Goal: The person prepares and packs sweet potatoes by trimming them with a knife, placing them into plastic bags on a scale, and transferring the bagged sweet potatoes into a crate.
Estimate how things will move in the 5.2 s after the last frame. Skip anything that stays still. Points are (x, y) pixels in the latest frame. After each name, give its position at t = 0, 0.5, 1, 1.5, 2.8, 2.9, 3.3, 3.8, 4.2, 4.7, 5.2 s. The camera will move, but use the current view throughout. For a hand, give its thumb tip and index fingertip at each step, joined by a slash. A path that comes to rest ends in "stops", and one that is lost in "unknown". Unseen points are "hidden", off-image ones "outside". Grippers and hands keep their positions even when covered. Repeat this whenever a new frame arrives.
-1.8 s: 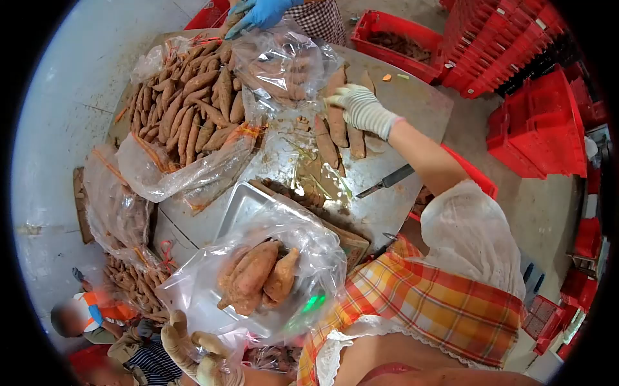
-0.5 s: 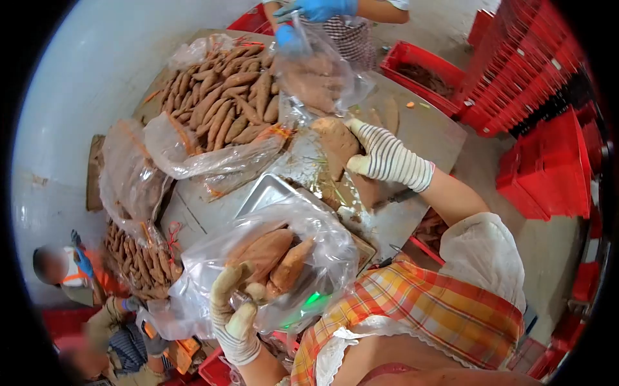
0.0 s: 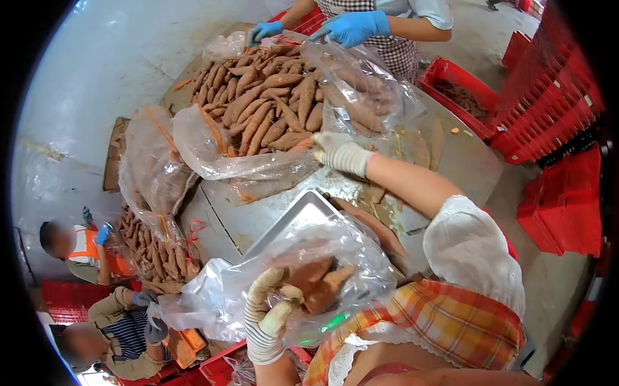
clear plastic bag of sweet potatoes: (305, 280) (298, 264) (304, 272) (301, 280) (321, 263) (308, 262) (303, 249) (301, 249) (296, 250) (295, 249) (290, 249)
large plastic sack with orange stripe: (237, 159) (237, 159) (237, 159) (237, 159) (237, 159) (238, 154) (230, 158) (232, 166) (221, 153) (233, 167) (229, 174)
bulbous sweet potato with narrow end: hidden (320, 112) (328, 152) (312, 220) hidden hidden hidden hidden hidden hidden hidden
left hand: (290, 307)/(275, 271) (283, 282)/(272, 255) (277, 280)/(270, 252) (265, 258)/(266, 235) (276, 259)/(274, 237) (279, 258)/(274, 236) (279, 258)/(272, 235) (276, 255)/(270, 232) (275, 254)/(269, 230) (272, 256)/(267, 232) (270, 256)/(265, 234)
right hand: (317, 153)/(317, 143) (318, 127)/(315, 107) (354, 141)/(331, 139) (356, 184)/(324, 190) (320, 157)/(317, 139) (270, 156)/(263, 134) (276, 213)/(264, 205) (295, 163)/(291, 154) (224, 170)/(227, 141) (267, 201)/(262, 204) (214, 140)/(222, 136)

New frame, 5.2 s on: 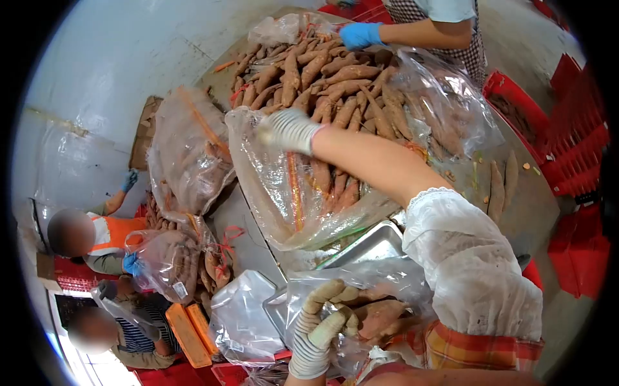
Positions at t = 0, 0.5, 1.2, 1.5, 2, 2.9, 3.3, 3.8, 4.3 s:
clear plastic bag of sweet potatoes: (368, 309) (363, 311) (393, 335) (405, 357) (411, 357) outside outside (360, 335) (359, 292)
large sweet potato with pale scuffs: hidden (302, 116) (407, 206) (435, 282) (443, 303) (398, 371) (306, 319) (340, 307) (335, 264)
left hand: (342, 316)/(337, 285) (343, 312)/(342, 283) (368, 306)/(354, 260) (413, 339)/(386, 288) (407, 358)/(382, 304) outside/(316, 371) outside outside/(277, 344) (334, 324)/(325, 284)
right hand: (266, 140)/(275, 136) (313, 107)/(321, 100) (476, 196)/(457, 197) (495, 243)/(479, 228) (501, 273)/(491, 250) (436, 379)/(423, 324) (338, 319)/(308, 296) (364, 106)/(368, 89) (358, 95)/(355, 70)

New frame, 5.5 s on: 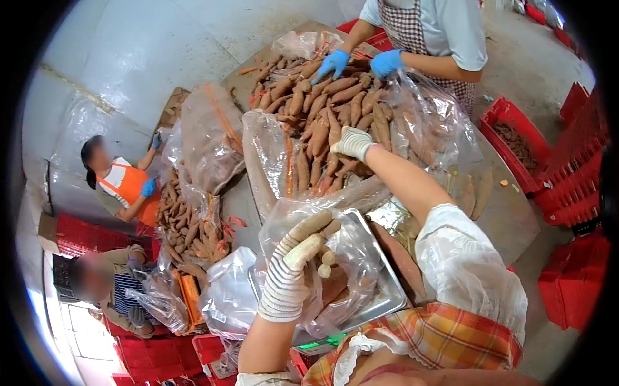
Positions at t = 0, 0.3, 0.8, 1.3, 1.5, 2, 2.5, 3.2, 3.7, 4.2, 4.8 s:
clear plastic bag of sweet potatoes: (329, 270) (324, 267) (333, 273) (299, 272) (295, 263) (324, 279) (338, 277) (301, 286) (319, 276) (315, 299) (184, 352)
tapered sweet potato: (335, 133) (327, 191) (383, 215) (302, 264) (305, 254) hidden hidden hidden hidden hidden hidden
reddish sweet potato with pale spot: hidden hidden hidden hidden (314, 126) (343, 188) (379, 209) (319, 257) (380, 227) (412, 183) (338, 291)
left hand: (313, 237)/(322, 217) (281, 199)/(299, 197) (266, 180)/(293, 183) (150, 278)/(181, 232) (199, 265)/(214, 230) (289, 201)/(312, 215) (294, 179)/(306, 184) (274, 286)/(274, 266) (376, 296)/(347, 248) (282, 274)/(281, 265) (104, 342)/(96, 336)
right hand: (333, 149)/(346, 125) (350, 205)/(326, 182) (385, 197)/(367, 216) (285, 188)/(286, 185) (319, 145)/(310, 139) (376, 188)/(350, 163) (395, 233)/(379, 193) (329, 248)/(329, 242) (407, 210)/(394, 205) (441, 179)/(428, 172) (379, 292)/(349, 295)

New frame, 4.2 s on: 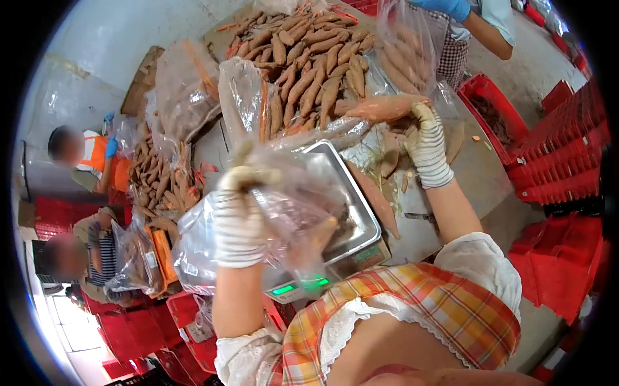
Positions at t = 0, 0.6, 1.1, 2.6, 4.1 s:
clear plastic bag of sweet potatoes: (290, 212) (154, 297) (165, 338) (254, 205) (264, 167)
reddish sweet potato with pale spot: (385, 108) (312, 219) (312, 219) hidden hidden
left hand: (256, 185)/(256, 172) (72, 294)/(64, 288) (84, 326)/(75, 320) (98, 241)/(101, 215) (254, 159)/(257, 146)
right hand: (414, 105)/(401, 100) (353, 221)/(323, 222) (320, 213)/(305, 177) (317, 72)/(320, 69) (335, 81)/(349, 58)

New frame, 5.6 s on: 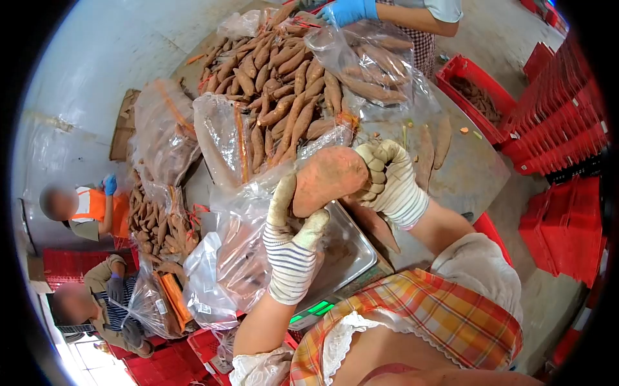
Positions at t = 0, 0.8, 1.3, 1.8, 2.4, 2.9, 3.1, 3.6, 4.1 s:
clear plastic bag of sweet potatoes: (256, 246) (213, 298) (237, 260) (255, 216) (275, 261) (248, 278) (245, 267) (259, 230) (261, 224)
plump round sweet potato: (327, 179) (210, 276) (230, 278) hidden hidden hidden hidden hidden hidden
long curved sweet potato: hidden hidden hidden (268, 134) (271, 171) (241, 215) (227, 275) (271, 212) (271, 207)
left hand: (324, 216)/(291, 178) (110, 321)/(125, 271) (121, 311)/(131, 259) (193, 228)/(211, 199) (228, 204)/(247, 191) (175, 274)/(164, 234) (126, 305)/(119, 255) (135, 283)/(132, 252) (155, 256)/(159, 229)
right hand: (379, 156)/(384, 166) (220, 288)/(199, 258) (291, 247)/(291, 233) (267, 122)/(265, 114) (325, 156)/(286, 134) (259, 224)/(221, 198) (245, 268)/(232, 263) (310, 96)/(308, 91) (308, 86)/(301, 73)

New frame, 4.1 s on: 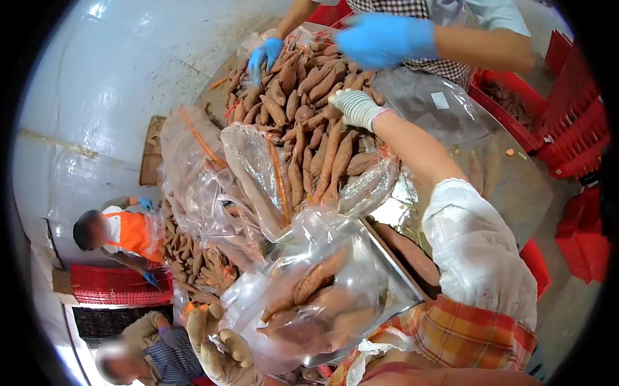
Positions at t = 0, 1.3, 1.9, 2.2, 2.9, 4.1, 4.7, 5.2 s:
clear plastic bag of sweet potatoes: (309, 294) (318, 326) (334, 315) (287, 349) outside outside (336, 322) (338, 332)
small slender sweet potato: (334, 111) (364, 253) (399, 231) (392, 282) (462, 174) stops
short oval sweet potato: hidden hidden hidden hidden hidden (392, 141) (389, 178) (415, 288)
long thick sweet potato: hidden hidden hidden hidden hidden (347, 169) (355, 203) (351, 290)
left hand: (197, 335)/(197, 302) (284, 298)/(293, 290) (317, 244)/(321, 241) (150, 340)/(157, 336) unknown
right hand: (346, 115)/(335, 100) (371, 296)/(352, 269) (410, 278)/(394, 247) (393, 318)/(382, 273) (373, 295)/(375, 258) (393, 174)/(398, 141) (388, 215)/(381, 181) (406, 334)/(395, 279)

